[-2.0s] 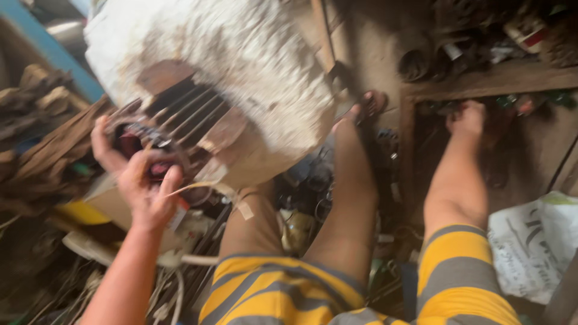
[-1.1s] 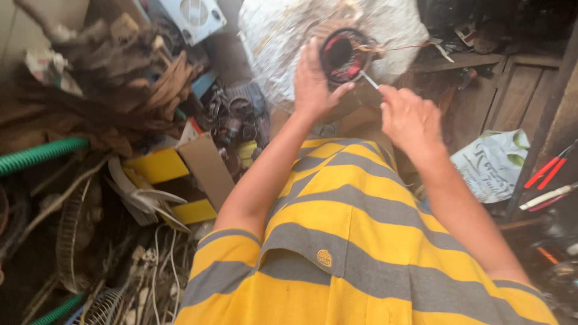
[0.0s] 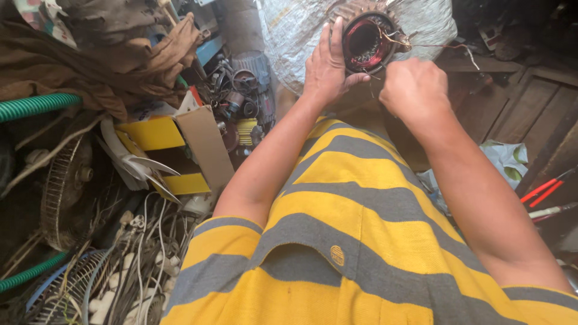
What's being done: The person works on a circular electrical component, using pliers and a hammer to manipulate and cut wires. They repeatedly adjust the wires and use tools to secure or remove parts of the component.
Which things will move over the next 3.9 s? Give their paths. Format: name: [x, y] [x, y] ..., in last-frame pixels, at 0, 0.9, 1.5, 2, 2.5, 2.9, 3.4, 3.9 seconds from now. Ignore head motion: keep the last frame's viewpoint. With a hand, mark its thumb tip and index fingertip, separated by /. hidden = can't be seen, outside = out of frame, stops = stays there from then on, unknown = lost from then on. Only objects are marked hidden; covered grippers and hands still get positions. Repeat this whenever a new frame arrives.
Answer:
round motor stator with copper windings: [368, 40] [348, 52] [345, 49] [337, 53] [339, 53] [346, 46] [349, 44] [340, 33]
screwdriver with thin metal shaft: [380, 79] [378, 84] [360, 68] [351, 72] [345, 57] [425, 121] [427, 126] [413, 202]
left hand: [370, 82]/[335, 18] [352, 91]/[320, 30] [366, 85]/[326, 12] [354, 84]/[322, 17] [344, 67]/[328, 17] [341, 49]/[342, 41] [359, 71]/[348, 63] [352, 46]/[343, 47]
right hand: [396, 86]/[399, 81] [383, 97]/[380, 80] [372, 68]/[385, 44] [362, 55]/[372, 47] [350, 56]/[369, 46] [410, 121]/[412, 135] [410, 126]/[407, 135] [441, 194]/[431, 195]

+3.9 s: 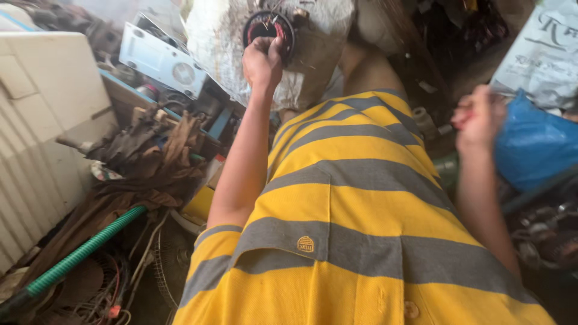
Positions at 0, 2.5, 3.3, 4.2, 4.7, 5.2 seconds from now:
red-handled cutting pliers: hidden hidden [339, 19] [309, 50] stops
left hand: [278, 36]/[276, 42] [275, 22]/[271, 25] [288, 37]/[272, 36] [271, 43]/[280, 47] stops
right hand: [488, 87]/[479, 97] [439, 71]/[439, 70] [339, 41]/[336, 39] [322, 57]/[318, 61] stops

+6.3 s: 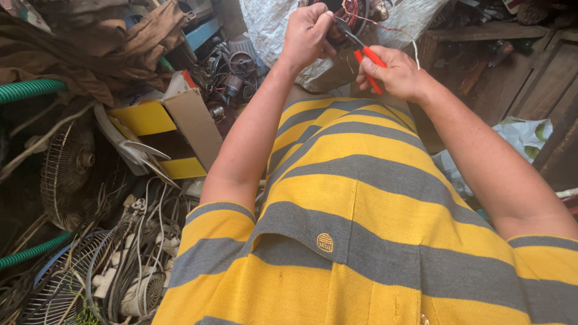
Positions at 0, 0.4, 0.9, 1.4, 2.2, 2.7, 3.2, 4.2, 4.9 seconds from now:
round motor stator with copper windings: [343, 16] [345, 15] [345, 22] [349, 19] [347, 29] [335, 18] [342, 14] [339, 18] [334, 27]
red-handled cutting pliers: [363, 51] [374, 38] [368, 52] [369, 56] [363, 55] [353, 10] [364, 35] [382, 77] [365, 99]
left hand: [330, 14]/[332, 29] [333, 15]/[337, 29] [332, 15]/[339, 30] [334, 17]/[337, 33] [330, 20]/[335, 37] [334, 56]/[316, 34] [340, 55]/[325, 22] [327, 50]/[325, 18] [334, 65]/[328, 51]
right hand: [362, 61]/[362, 69] [372, 62]/[381, 51] [367, 60]/[369, 69] [373, 62]/[371, 72] [362, 61]/[361, 70] [332, 44]/[358, 3] unknown

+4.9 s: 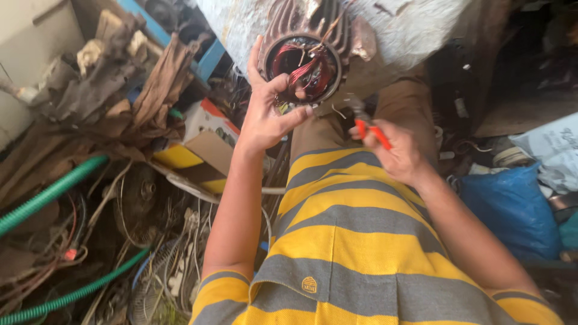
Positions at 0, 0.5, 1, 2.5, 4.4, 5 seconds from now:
round motor stator with copper windings: [304, 65] [314, 36] [318, 30] [315, 33] [306, 34] [308, 30]
red-handled cutting pliers: [367, 125] [374, 99] [382, 103] [344, 90] [376, 14] [368, 86]
left hand: [310, 109]/[303, 91] [310, 41]/[314, 47] [335, 45]/[325, 41] [305, 34]/[316, 46] [331, 52]/[321, 46] [310, 33]/[306, 33]
right hand: [368, 137]/[362, 132] [371, 112]/[364, 106] [379, 117]/[373, 110] [345, 103]/[341, 101] [335, 15]/[361, 10] [365, 110]/[372, 117]

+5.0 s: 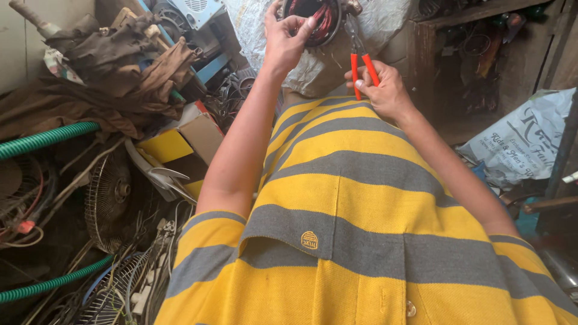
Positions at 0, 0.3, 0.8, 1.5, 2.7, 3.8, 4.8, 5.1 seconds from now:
red-handled cutting pliers: [360, 59] [360, 63] [340, 58] [336, 53] hidden [346, 62] [337, 56] [338, 59]
left hand: [314, 19]/[309, 23] [326, 35]/[311, 30] [312, 34]/outside [304, 23]/[312, 32] [327, 32]/[309, 31] [307, 8]/[309, 15] [312, 15]/[314, 19] [311, 15]/[316, 30]
right hand: [358, 82]/[365, 85] [359, 85]/[354, 78] [345, 83]/[335, 70] [345, 78]/[339, 72] unknown

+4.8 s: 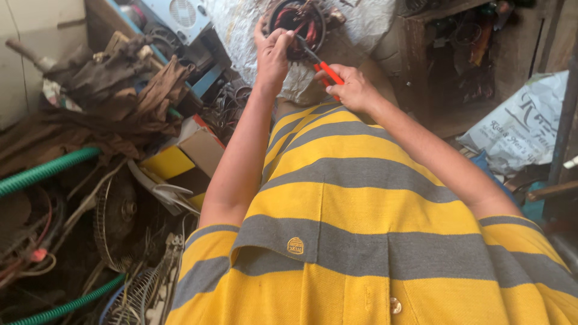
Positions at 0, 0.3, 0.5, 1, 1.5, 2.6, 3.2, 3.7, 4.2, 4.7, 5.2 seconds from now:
red-handled cutting pliers: [320, 65] [321, 67] [320, 66] [317, 66] [313, 67] [316, 59] [307, 56] [285, 15] outside [337, 80] [324, 70]
left hand: [291, 29]/[294, 32] [290, 29]/[297, 42] [290, 29]/[293, 30] [287, 32]/[264, 12] [284, 27]/[272, 9] [286, 28]/[294, 36] [285, 33]/[283, 23] [296, 27]/[265, 8] [313, 44]/[299, 32] [298, 29]/[288, 21] [297, 31]/[302, 37]
right hand: [329, 90]/[319, 77] [328, 91]/[317, 77] [329, 89]/[319, 78] [333, 92]/[323, 85] [320, 81]/[313, 82] [327, 78]/[316, 75] [326, 80]/[312, 74] [295, 40]/[302, 22] [324, 25]/[335, 12] [339, 92]/[332, 85] [326, 82]/[321, 81]

